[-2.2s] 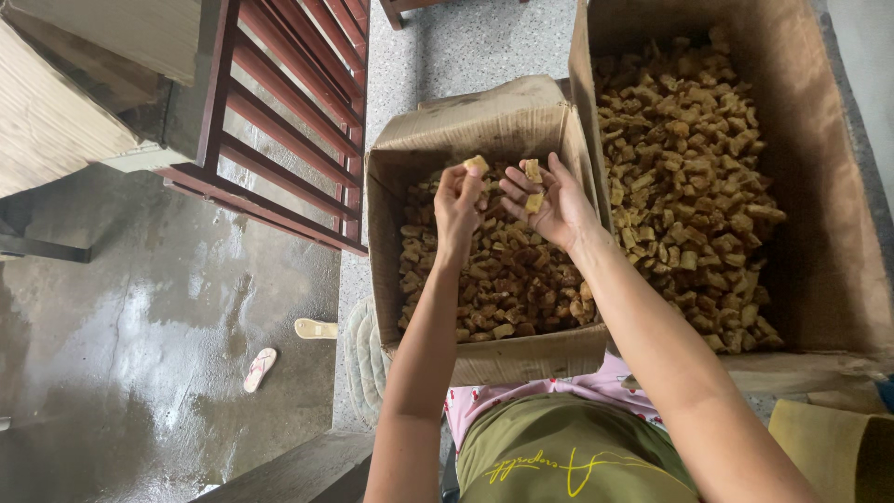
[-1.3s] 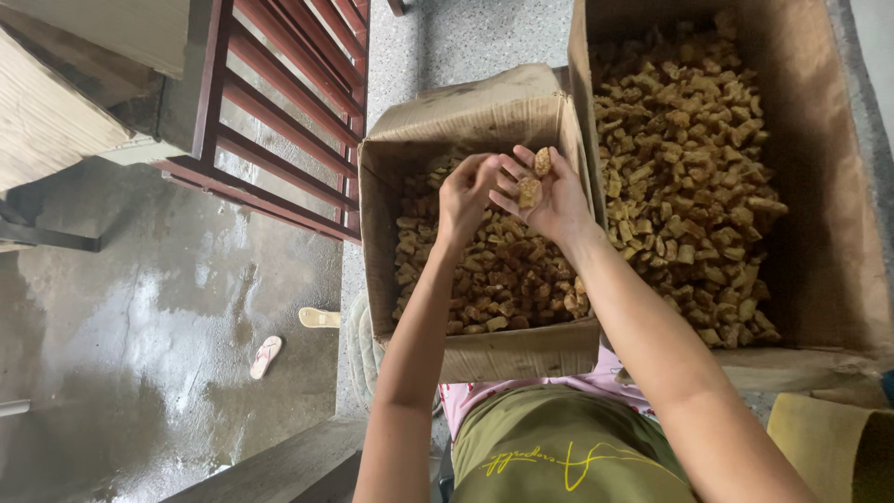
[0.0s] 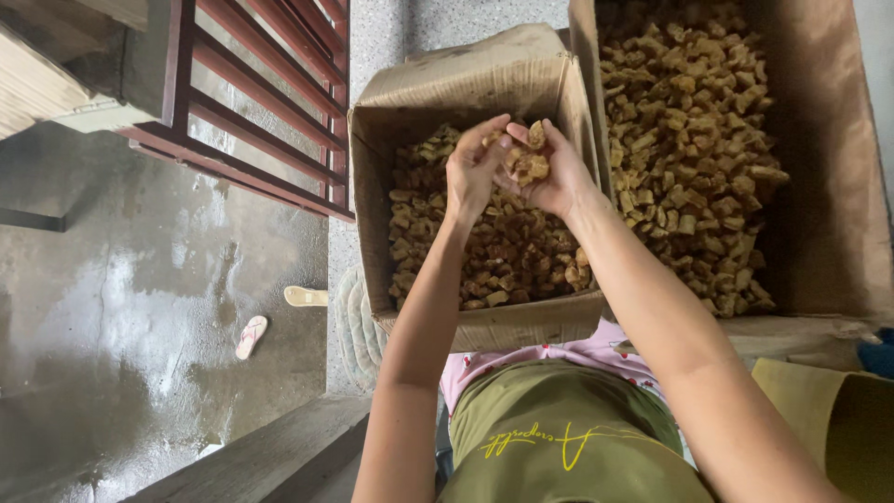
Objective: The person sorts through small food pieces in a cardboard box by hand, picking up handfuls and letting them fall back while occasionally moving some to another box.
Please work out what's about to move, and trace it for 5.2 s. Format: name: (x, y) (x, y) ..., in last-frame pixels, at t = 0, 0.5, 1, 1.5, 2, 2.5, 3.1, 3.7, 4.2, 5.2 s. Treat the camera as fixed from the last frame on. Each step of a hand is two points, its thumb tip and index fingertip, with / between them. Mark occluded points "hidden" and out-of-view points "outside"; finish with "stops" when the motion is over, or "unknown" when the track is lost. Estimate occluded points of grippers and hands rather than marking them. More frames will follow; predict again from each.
left hand: (506, 142)/(502, 120) (460, 126)/(459, 113) (488, 135)/(482, 120) (515, 158)/(519, 117) (487, 138)/(477, 114) (535, 174)/(528, 141) (511, 162)/(510, 133) (482, 140)/(470, 121) (482, 137)/(474, 120) (494, 165)/(468, 140)
right hand: (547, 123)/(512, 129) (539, 124)/(499, 128) (551, 119)/(522, 129) (537, 120)/(511, 132) (543, 116)/(520, 135) (537, 123)/(516, 133) (535, 130)/(509, 143) (548, 114)/(514, 114) (567, 112)/(526, 109) (665, 71)/(663, 73)

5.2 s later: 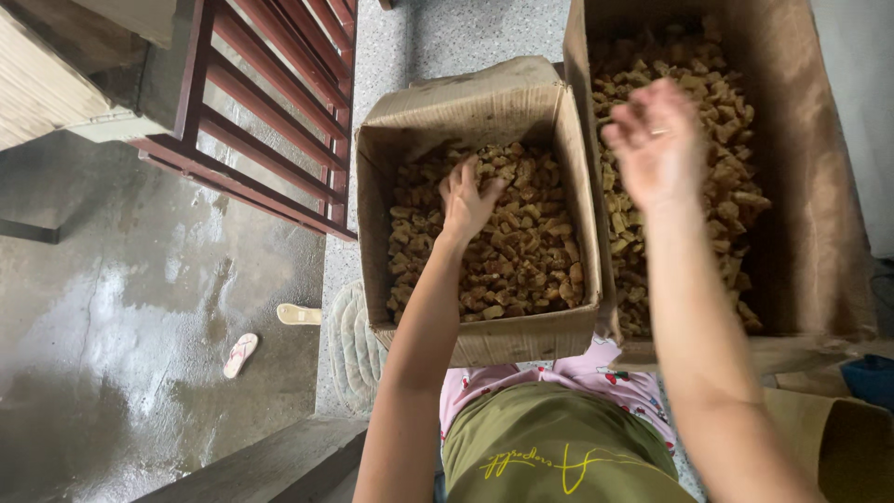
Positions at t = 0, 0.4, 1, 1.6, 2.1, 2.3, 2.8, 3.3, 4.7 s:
left hand: (497, 177)/(473, 153) (523, 217)/(512, 190) (517, 229)/(521, 207) (455, 136)/(477, 127) (467, 146)/(478, 135) (443, 154)/(464, 145) (511, 165)/(511, 144) (443, 149)/(457, 147) (459, 151)/(475, 136)
right hand: (658, 92)/(656, 94) (551, 141)/(548, 147) (541, 147)/(538, 150) (546, 146)/(539, 146) (551, 141)/(521, 146) (555, 138)/(521, 144) (553, 141)/(520, 147) (560, 138)/(525, 143) (578, 130)/(536, 131)

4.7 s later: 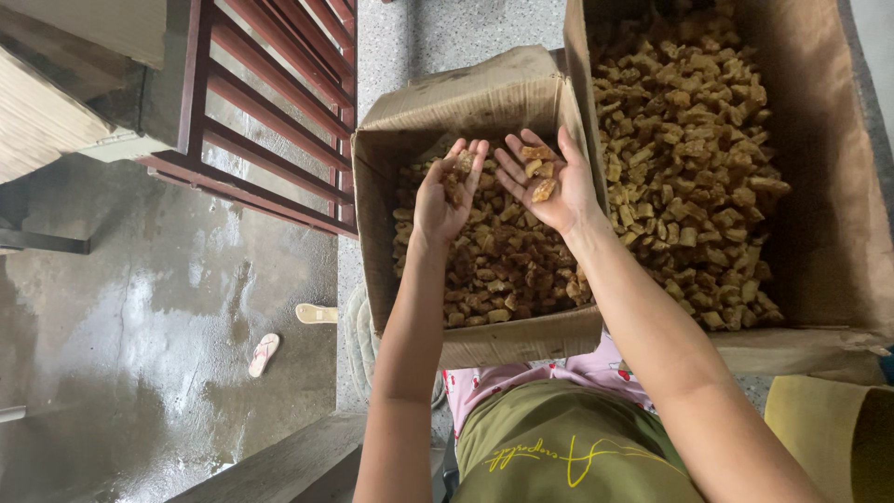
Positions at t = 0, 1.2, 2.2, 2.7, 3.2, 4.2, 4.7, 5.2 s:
scoop of brown fried food pieces: hidden hidden hidden hidden hidden (478, 167) (479, 165) (452, 160)
left hand: (447, 157)/(463, 140) (469, 160)/(468, 138) (469, 164)/(458, 124) (525, 166)/(514, 134) (533, 280)/(522, 233) (453, 153)/(479, 144) (483, 155)/(487, 141) (437, 150)/(450, 136)
right hand: (568, 128)/(525, 132) (558, 134)/(520, 138) (567, 133)/(531, 137) (587, 121)/(521, 123) (580, 128)/(551, 135) (570, 131)/(547, 135) (550, 136)/(516, 145) (568, 129)/(525, 133)

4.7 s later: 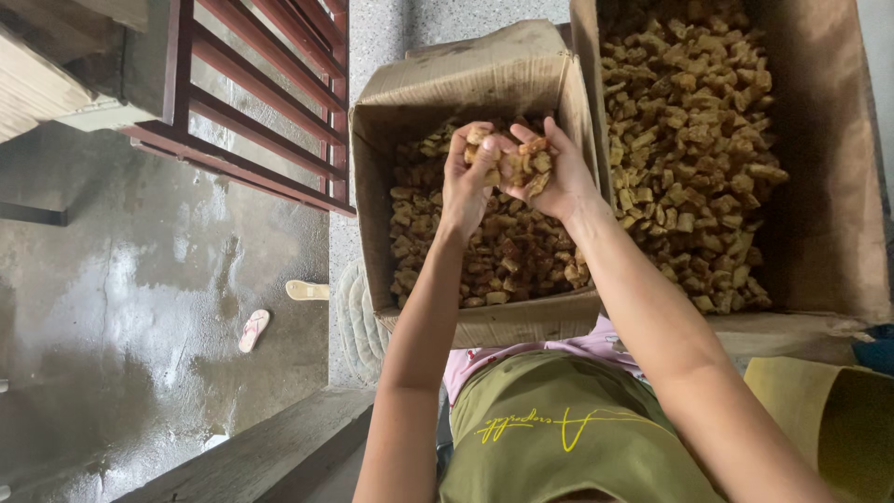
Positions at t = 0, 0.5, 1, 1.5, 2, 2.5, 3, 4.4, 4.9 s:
handful of golden fried food pieces: (528, 166) (536, 152) (525, 163) (534, 155) (538, 159) (549, 152) (543, 153) hidden hidden
handful of golden fried food pieces: hidden hidden hidden hidden hidden hidden hidden (521, 164) (542, 145)
scoop of brown fried food pieces: (482, 151) (454, 144) (489, 121) (462, 152) (466, 150) (470, 149) hidden hidden hidden
left hand: (487, 140)/(491, 126) (438, 134)/(452, 119) (506, 125)/(500, 97) (447, 132)/(462, 112) (528, 155)/(523, 119) (449, 125)/(475, 127) (523, 160)/(523, 132) (505, 137)/(514, 125) (505, 163)/(503, 151)
right hand: (555, 122)/(519, 130) (573, 114)/(529, 117) (552, 120)/(504, 122) (558, 122)/(528, 121) (558, 121)/(525, 119) (572, 116)/(540, 114) (572, 125)/(532, 123) (541, 121)/(515, 133) (547, 122)/(535, 117)

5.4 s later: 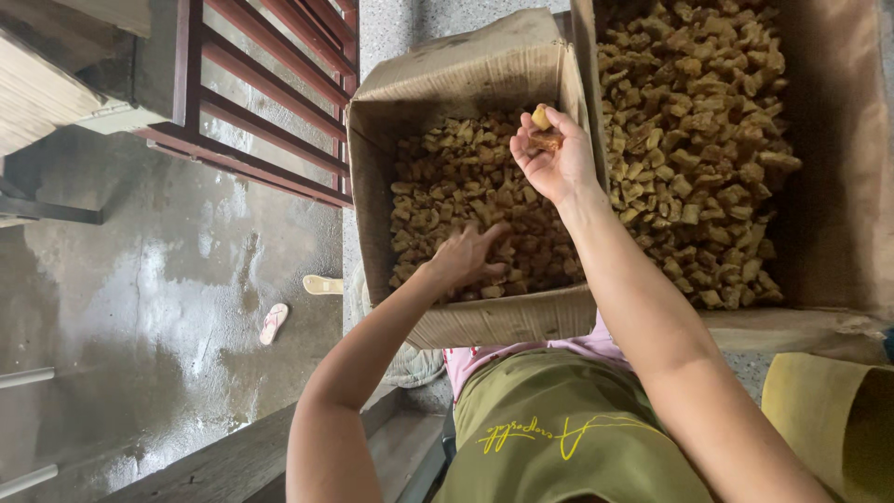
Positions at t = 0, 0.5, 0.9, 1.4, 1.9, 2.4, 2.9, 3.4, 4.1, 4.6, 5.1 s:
handful of golden fried food pieces: (543, 131) (545, 133) (535, 133) (519, 136) (529, 121) (522, 140) (521, 141) (526, 147) (526, 143) stops
scoop of brown fried food pieces: hidden hidden (449, 129) (479, 154) (454, 150) (459, 147) (455, 150) (456, 147) (458, 148) (447, 149) (457, 137)
left hand: (504, 273)/(508, 224) (498, 232)/(504, 208) (442, 107)/(448, 86) (478, 125)/(485, 115) (438, 122)/(456, 117) (448, 114)/(463, 104) (440, 114)/(452, 103) (433, 115)/(462, 109) (440, 115)/(459, 115) (420, 115)/(446, 105) (451, 116)/(463, 116)
right hand: (551, 111)/(543, 111) (552, 108)/(546, 109) (556, 103)/(532, 105) (546, 104)/(516, 112) (556, 93)/(525, 92) (553, 120)/(519, 120) (547, 110)/(512, 114) (552, 118)/(514, 115) (555, 105)/(513, 105) (553, 101)/(516, 104) (561, 103)/(524, 106)

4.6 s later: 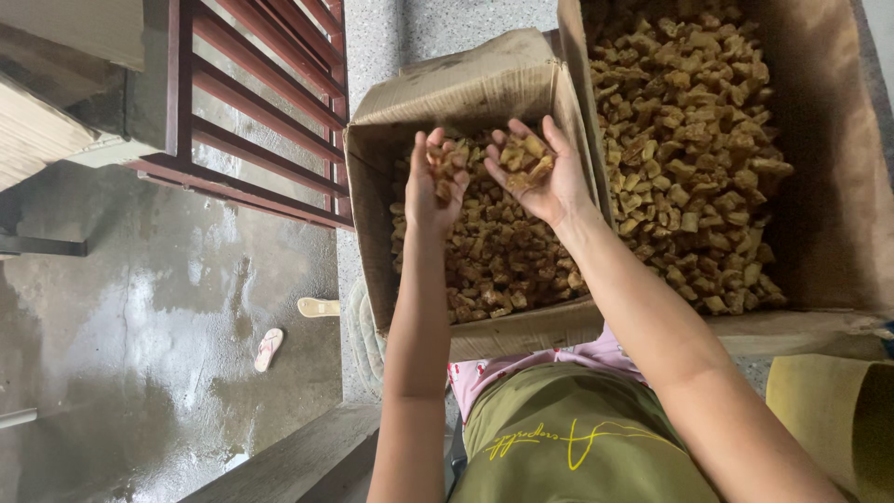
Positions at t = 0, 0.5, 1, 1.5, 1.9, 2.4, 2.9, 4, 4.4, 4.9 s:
handful of golden fried food pieces: (525, 161) (531, 159) (531, 153) (520, 161) (518, 162) (531, 149) (532, 152) (533, 158) (741, 224) hidden
scoop of brown fried food pieces: (446, 168) (456, 156) (428, 169) (454, 144) (458, 160) (462, 156) (452, 165) hidden hidden hidden
left hand: (418, 136)/(443, 125) (450, 136)/(461, 135) (398, 149)/(424, 146) (452, 141)/(454, 131) (444, 137)/(446, 119) (439, 138)/(461, 138) (424, 145)/(462, 147) (446, 139)/(441, 125) (470, 150)/(465, 131) (584, 238)/(571, 174)
right hand: (549, 118)/(512, 121) (558, 120)/(521, 124) (562, 113)/(528, 117) (549, 120)/(510, 125) (546, 121)/(513, 128) (579, 116)/(532, 113) (576, 115)/(527, 112) (562, 110)/(524, 118) (744, 178)/(717, 171) (649, 159)/(638, 134)

